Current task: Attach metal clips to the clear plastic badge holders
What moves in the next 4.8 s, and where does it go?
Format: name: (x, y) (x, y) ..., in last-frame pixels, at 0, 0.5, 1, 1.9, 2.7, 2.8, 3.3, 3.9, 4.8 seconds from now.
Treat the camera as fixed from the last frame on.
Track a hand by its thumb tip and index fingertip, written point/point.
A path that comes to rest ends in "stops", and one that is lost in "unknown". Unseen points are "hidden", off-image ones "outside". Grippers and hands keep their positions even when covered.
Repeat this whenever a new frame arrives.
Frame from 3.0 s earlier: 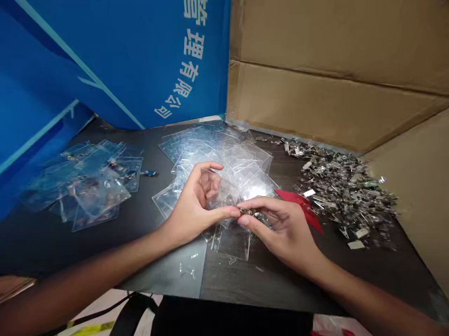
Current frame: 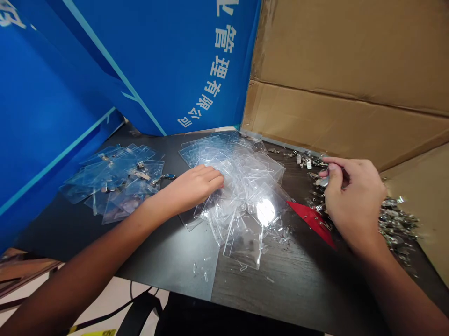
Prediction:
clear plastic badge holder: (226, 185) (228, 182) (253, 202) (252, 213) (245, 210) (244, 211) (239, 203) (239, 210) (239, 202)
metal badge clip: (326, 170) hidden hidden (276, 207) (278, 229) (275, 230) (267, 227) (253, 221) (259, 221)
left hand: (219, 185)/(219, 192) (210, 175)/(212, 179) (253, 218)/(250, 209) (243, 211)/(245, 213) (245, 220)/(244, 207) (242, 220)/(244, 204) (240, 204)/(242, 180) (250, 211)/(244, 191) (252, 218)/(240, 175)
right hand: (334, 168)/(321, 162) (288, 193)/(272, 196) (259, 214)/(250, 224) (266, 205)/(263, 215) (254, 223)/(246, 231) (252, 226)/(244, 230) (260, 212)/(251, 211) (249, 225)/(250, 230) (254, 229)/(252, 213)

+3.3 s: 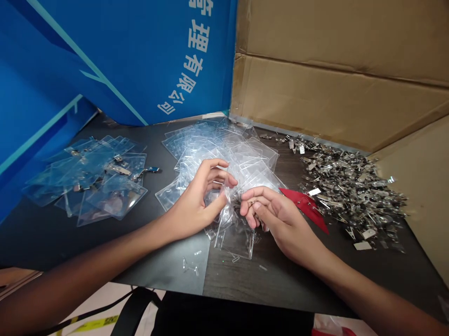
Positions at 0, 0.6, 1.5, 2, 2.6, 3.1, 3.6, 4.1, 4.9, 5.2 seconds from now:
clear plastic badge holder: (227, 194) (228, 202) (226, 193) (227, 197) (171, 163) hidden hidden hidden hidden hidden
metal badge clip: (257, 217) (243, 212) (249, 211) (251, 213) (166, 191) (114, 184) stops
clear plastic badge holder: hidden hidden hidden hidden hidden hidden hidden (215, 174) (212, 173) (225, 186)
metal badge clip: hidden hidden hidden hidden hidden hidden (302, 156) (301, 157) (278, 194) (261, 199)
left hand: (229, 194)/(229, 169) (240, 201)/(233, 180) (241, 209)/(227, 163) (247, 216)/(230, 168) (189, 151)/(177, 143) (118, 147)/(107, 147) (216, 198)/(219, 177) (215, 193)/(216, 160) (210, 180)/(209, 154) (233, 198)/(230, 166)
right hand: (249, 202)/(240, 202) (238, 217)/(240, 221) (243, 221)/(240, 203) (245, 216)/(244, 210) (286, 164)/(279, 158) (294, 162)/(294, 156) (304, 165)/(302, 166) (306, 160)/(303, 160) (277, 174)/(272, 181) (254, 200)/(250, 215)

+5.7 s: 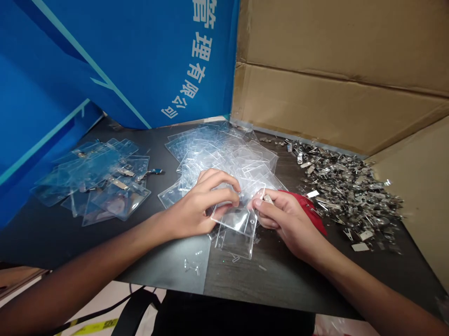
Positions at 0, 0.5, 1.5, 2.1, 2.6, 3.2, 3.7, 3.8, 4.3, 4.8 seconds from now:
clear plastic badge holder: (236, 208) (230, 207) (226, 197) (224, 203) (225, 205) (227, 207) (228, 206) (228, 205) (226, 204) (227, 201)
metal badge clip: (265, 199) (267, 216) hidden (254, 215) (260, 208) (259, 208) (259, 211) (259, 214) (249, 213) (243, 219)
left hand: (228, 204)/(234, 210) (241, 213)/(233, 204) (232, 193)/(225, 174) (237, 199)/(225, 175) (238, 200)/(226, 178) (238, 203)/(228, 179) (241, 207)/(233, 181) (240, 206)/(236, 183) (236, 216)/(237, 184) (243, 227)/(234, 179)
right hand: (251, 200)/(252, 213) (241, 212)/(238, 219) (259, 198)/(240, 199) (250, 206)/(242, 202) (252, 216)/(263, 208) (251, 209)/(266, 211) (239, 220)/(262, 214) (238, 220)/(257, 211) (239, 231)/(246, 213) (240, 234)/(244, 217)

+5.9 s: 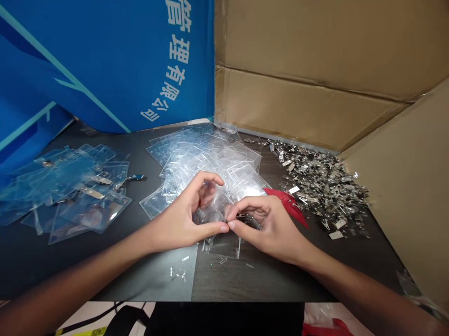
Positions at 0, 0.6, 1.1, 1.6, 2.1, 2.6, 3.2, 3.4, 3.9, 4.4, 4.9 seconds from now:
clear plastic badge holder: (214, 206) (213, 201) (95, 156) (87, 181) hidden hidden hidden hidden hidden hidden hidden
metal badge clip: (239, 219) (236, 214) (96, 186) hidden hidden hidden hidden hidden hidden hidden hidden
clear plastic badge holder: hidden hidden hidden hidden (206, 190) (208, 181) (230, 199) (226, 200) (227, 209) (219, 205) (209, 198)
metal badge clip: hidden hidden hidden (300, 155) (314, 148) (291, 168) (257, 198) (243, 210) (242, 212) (241, 214) (240, 217)
left hand: (231, 227)/(219, 189) (230, 216)/(218, 185) (134, 148)/(97, 138) (118, 150)/(108, 144) (194, 205)/(212, 194) (190, 183)/(196, 181) (228, 213)/(226, 198) (227, 211)/(222, 194) (214, 201)/(221, 209) (225, 213)/(224, 198) (208, 206)/(211, 184)
right hand: (228, 228)/(227, 225) (227, 223)/(225, 209) (292, 162)/(284, 158) (300, 155)/(294, 152) (312, 147)/(306, 141) (254, 189)/(241, 194) (228, 212)/(218, 213) (227, 215)/(216, 209) (242, 201)/(227, 197) (226, 210)/(238, 202) (230, 220)/(233, 205)

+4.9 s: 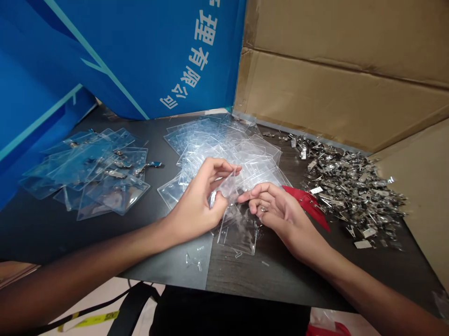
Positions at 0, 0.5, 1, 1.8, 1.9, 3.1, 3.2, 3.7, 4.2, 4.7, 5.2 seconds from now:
clear plastic badge holder: (229, 189) (226, 197) (231, 198) (234, 201) (234, 201) (228, 195) (229, 195) (180, 163) (96, 164) (96, 175) (96, 175)
metal badge clip: (261, 212) (261, 226) (256, 214) (248, 212) (246, 211) (254, 213) (254, 214) (182, 189) (118, 166) (133, 170) (133, 170)
clear plastic badge holder: hidden hidden hidden hidden hidden hidden hidden hidden hidden (213, 176) (218, 164)
metal badge clip: hidden hidden hidden hidden hidden hidden hidden hidden (313, 167) (313, 162) (300, 178)
left hand: (226, 198)/(233, 175) (235, 194)/(230, 168) (236, 195)/(231, 170) (244, 201)/(235, 175) (244, 203)/(236, 176) (249, 211)/(239, 174) (250, 212)/(241, 176) (200, 149)/(186, 130) (135, 128)/(117, 140) (213, 186)/(200, 180) (210, 155)/(203, 157)
right hand: (249, 214)/(254, 200) (250, 197)/(240, 205) (253, 202)/(250, 211) (244, 216)/(248, 220) (244, 217)/(246, 220) (250, 217)/(238, 199) (250, 218)/(237, 197) (297, 172)/(287, 165) (311, 170)/(309, 166) (319, 161)/(319, 163) (297, 168)/(291, 169)

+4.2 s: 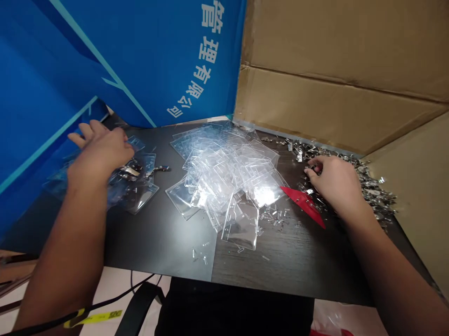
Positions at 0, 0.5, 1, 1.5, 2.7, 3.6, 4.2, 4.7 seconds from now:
clear plastic badge holder: (114, 168) (114, 177) stops
metal badge clip: (131, 170) (144, 173) stops
clear plastic badge holder: hidden (216, 178) (221, 166) (241, 207) (241, 199) (233, 199) (234, 201) (234, 205)
metal badge clip: (309, 169) (309, 164) (295, 178) hidden (277, 209) (262, 206) (252, 204) (247, 209)
left hand: (147, 135)/(130, 147) (216, 187)/(204, 182) (214, 158)/(208, 160) (232, 186)/(228, 189) (251, 207)/(244, 177) (239, 196)/(243, 167) (242, 195)/(241, 177) (246, 201)/(237, 187)
right hand: (307, 171)/(305, 168) (314, 162)/(314, 164) (293, 169)/(287, 170) (256, 190)/(251, 206) (252, 204)/(260, 216) (253, 202)/(243, 209) (247, 205)/(249, 213) (241, 212)/(253, 224)

